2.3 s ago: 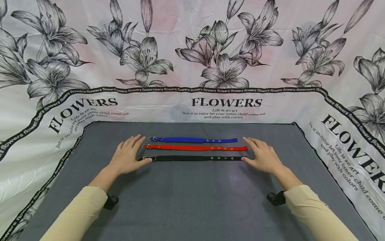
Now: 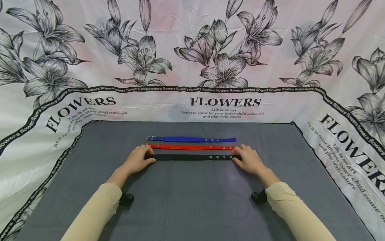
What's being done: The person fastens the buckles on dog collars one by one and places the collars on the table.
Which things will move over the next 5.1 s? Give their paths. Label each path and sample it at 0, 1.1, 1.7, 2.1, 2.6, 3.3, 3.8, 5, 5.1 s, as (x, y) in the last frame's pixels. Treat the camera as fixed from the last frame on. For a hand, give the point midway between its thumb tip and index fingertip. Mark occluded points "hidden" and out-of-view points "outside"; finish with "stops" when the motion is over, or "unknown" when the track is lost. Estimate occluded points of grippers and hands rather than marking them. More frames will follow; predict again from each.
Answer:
black dog collar: (192, 157) (192, 154) (192, 150) (192, 152) (192, 159) (192, 163) (195, 173) (195, 191) (194, 191)
left hand: (158, 157) (157, 155) (155, 150) (158, 143) (157, 136) (156, 133) (162, 134) (186, 144) (188, 144)
right hand: (235, 157) (239, 153) (239, 149) (238, 142) (237, 138) (239, 133) (229, 138) (204, 149) (203, 150)

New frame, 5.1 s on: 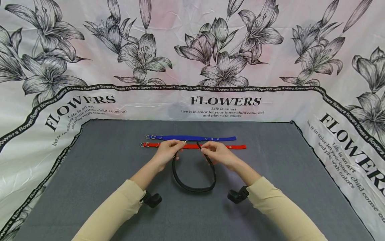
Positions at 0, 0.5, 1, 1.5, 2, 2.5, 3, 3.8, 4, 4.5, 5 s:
left hand: (189, 143) (192, 146) (196, 151) (195, 150) (193, 148) (196, 149) (195, 146) (193, 143) (193, 143) (195, 145) (194, 153)

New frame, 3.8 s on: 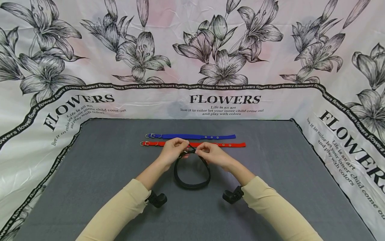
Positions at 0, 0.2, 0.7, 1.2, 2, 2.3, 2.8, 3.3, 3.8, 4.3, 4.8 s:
black dog collar: (194, 187) (194, 186) (194, 188) (196, 188) (192, 185) (191, 185) (191, 186) (190, 186) (189, 186) (191, 183) (191, 179)
left hand: (192, 142) (192, 142) (194, 144) (194, 152) (195, 147) (195, 146) (196, 145) (196, 146) (195, 146) (191, 142) (189, 139)
right hand: (198, 151) (198, 149) (197, 149) (200, 147) (199, 142) (199, 146) (199, 150) (200, 151) (197, 151) (198, 152) (200, 152)

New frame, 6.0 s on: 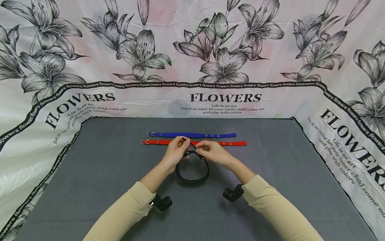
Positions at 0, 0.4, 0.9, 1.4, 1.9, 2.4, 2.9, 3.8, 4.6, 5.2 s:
left hand: (193, 140) (198, 146) (199, 148) (199, 149) (199, 147) (198, 148) (197, 145) (200, 150) stops
right hand: (198, 149) (201, 146) (201, 146) (200, 146) (202, 145) (204, 143) (204, 146) (204, 143) (204, 147) (203, 151)

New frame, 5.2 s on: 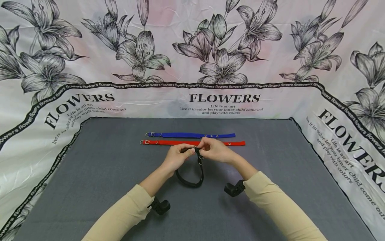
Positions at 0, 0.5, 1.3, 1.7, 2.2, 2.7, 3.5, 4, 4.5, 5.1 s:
black dog collar: (192, 185) (194, 185) (195, 184) (195, 178) (196, 178) (193, 180) (170, 183) (158, 184) (148, 184) (147, 186)
left hand: (198, 148) (197, 147) (197, 147) (192, 143) (191, 146) (186, 154) (166, 156) (153, 158) (144, 159) (142, 160)
right hand: (202, 151) (200, 146) (201, 148) (201, 152) (204, 152) (202, 154) (181, 158) (171, 160) (161, 161) (159, 162)

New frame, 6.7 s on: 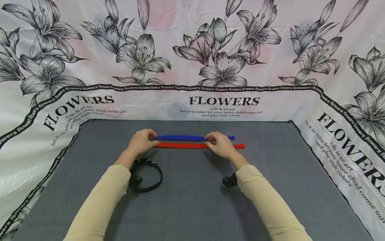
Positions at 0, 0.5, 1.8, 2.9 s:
right hand: (208, 140) (225, 142) (229, 147) (232, 143)

